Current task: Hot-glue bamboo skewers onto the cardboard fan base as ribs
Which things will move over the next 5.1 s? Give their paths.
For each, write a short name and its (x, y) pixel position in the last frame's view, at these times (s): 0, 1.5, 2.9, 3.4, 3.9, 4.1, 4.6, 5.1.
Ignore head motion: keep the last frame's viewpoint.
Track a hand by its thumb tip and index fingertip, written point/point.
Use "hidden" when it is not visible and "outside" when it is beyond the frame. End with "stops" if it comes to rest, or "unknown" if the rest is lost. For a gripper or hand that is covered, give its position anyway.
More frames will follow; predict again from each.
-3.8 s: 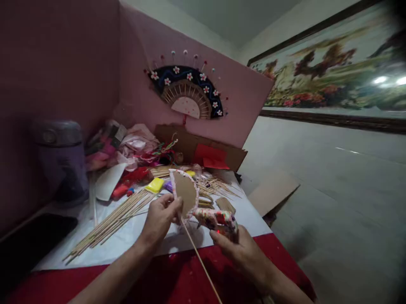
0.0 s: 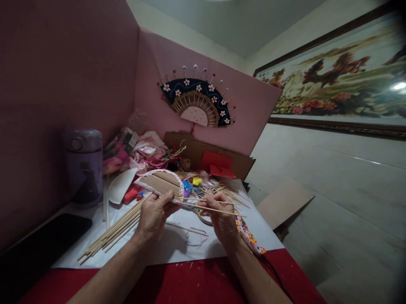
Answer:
left hand: (176, 190)/(170, 193) (174, 192)/(171, 193) (177, 194)/(172, 193) (180, 198)/(174, 194) (180, 200)/(174, 198) (181, 200)/(174, 198) (179, 197)/(173, 195) (179, 197)/(174, 194)
right hand: (207, 197)/(211, 201) (204, 199)/(201, 199) (201, 199)/(200, 200) (201, 198)/(200, 200) (201, 198)/(200, 200) (200, 198)/(200, 201) (195, 206)/(196, 200) (198, 201)/(195, 198)

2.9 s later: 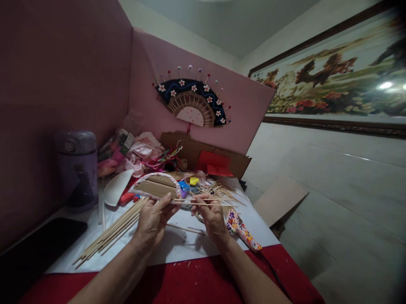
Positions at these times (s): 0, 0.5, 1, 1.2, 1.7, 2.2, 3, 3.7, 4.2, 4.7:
right hand: (197, 199)/(196, 200) (197, 198)/(197, 199) (197, 198)/(197, 200) (197, 198)/(196, 200) (191, 206)/(192, 199) (194, 201)/(192, 198) (196, 201)/(191, 199) (195, 202)/(190, 200) (194, 203)/(190, 199) (190, 206)/(189, 199)

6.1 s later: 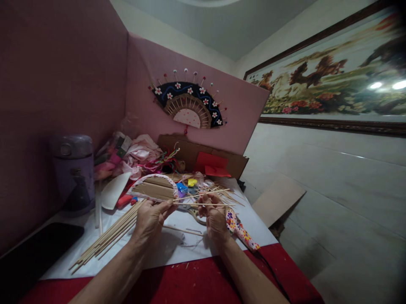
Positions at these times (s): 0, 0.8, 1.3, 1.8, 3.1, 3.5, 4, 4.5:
bamboo skewer: (202, 194) (204, 202) (204, 203) (204, 203) (203, 203) (203, 202) (203, 197) (201, 195)
left hand: (173, 200)/(167, 198) (179, 205)/(173, 200) (176, 204)/(172, 202) (179, 206)/(172, 200) (179, 205)/(172, 202) (177, 205)/(172, 201) (175, 205)/(170, 202) (173, 203)/(170, 200)
right hand: (204, 194)/(201, 198) (192, 202)/(191, 204) (192, 201)/(192, 205) (191, 202)/(191, 205) (190, 202)/(191, 207) (189, 202)/(190, 206) (190, 202)/(190, 204) (188, 205)/(186, 201)

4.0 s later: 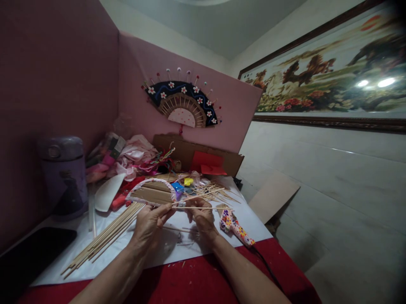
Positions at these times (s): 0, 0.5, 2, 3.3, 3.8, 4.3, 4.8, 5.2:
right hand: (186, 201)/(185, 203) (184, 204)/(182, 201) (183, 202)/(181, 213) stops

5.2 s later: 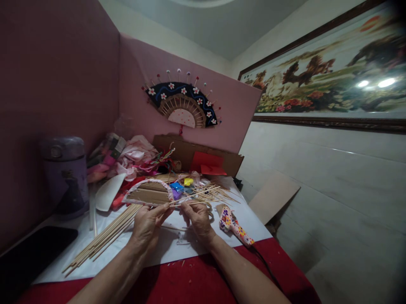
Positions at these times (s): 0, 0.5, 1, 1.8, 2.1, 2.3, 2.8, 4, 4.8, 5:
semicircular cardboard fan base: (149, 193) (149, 192) (150, 192) (161, 194) (172, 198) (171, 198) (172, 198) (158, 190) (150, 190) (150, 191)
bamboo skewer: (195, 195) (195, 195) (195, 196) (203, 201) (211, 222) (211, 229) (210, 230) (206, 202) (196, 190) (197, 190)
left hand: (170, 204)/(165, 200) (170, 204)/(165, 200) (169, 203)/(164, 200) (178, 208)/(174, 200) (184, 217)/(182, 203) (183, 220)/(182, 206) (181, 209)/(178, 211) (176, 201)/(172, 198) (168, 200)/(163, 196) (168, 200)/(164, 197)
right hand: (183, 202)/(180, 213) (183, 202)/(179, 211) (185, 202)/(178, 212) (190, 196)/(183, 201) (191, 196)/(185, 202) (187, 202)/(187, 203) (188, 204)/(189, 205) (181, 210)/(181, 206) (184, 205)/(180, 201) (189, 200)/(182, 200)

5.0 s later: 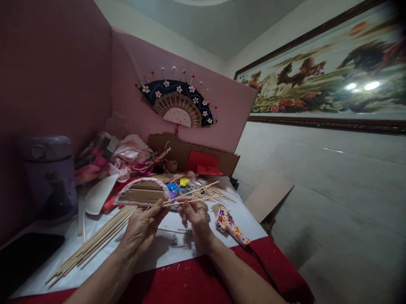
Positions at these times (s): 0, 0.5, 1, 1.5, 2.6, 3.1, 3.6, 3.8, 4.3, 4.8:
semicircular cardboard fan base: (143, 193) (146, 194) (150, 197) (154, 198) (140, 193) (141, 193) (141, 194) (142, 194) (153, 196) (162, 200)
floral hot glue gun: (229, 225) (229, 225) (229, 225) (229, 225) hidden (225, 222) (232, 213) (237, 217) (223, 219) (206, 220)
bamboo skewer: (192, 191) (194, 193) (196, 195) (200, 195) (190, 186) (191, 187) (192, 187) (191, 190) (198, 204) hidden
left hand: (163, 201)/(158, 199) (161, 200)/(163, 200) (163, 198)/(162, 202) (168, 199)/(169, 199) (150, 194)/(150, 192) (151, 194)/(151, 191) (151, 195)/(152, 192) (152, 195)/(153, 193) (163, 196)/(166, 200) (174, 200)/(174, 210)
right hand: (184, 201)/(178, 201) (188, 197)/(179, 203) (185, 200)/(180, 201) (183, 203)/(183, 203) (199, 208)/(199, 212) (227, 227)/(226, 221) (232, 217)/(231, 214) (233, 211)/(231, 212) (217, 219)/(210, 230) (199, 215)/(200, 234)

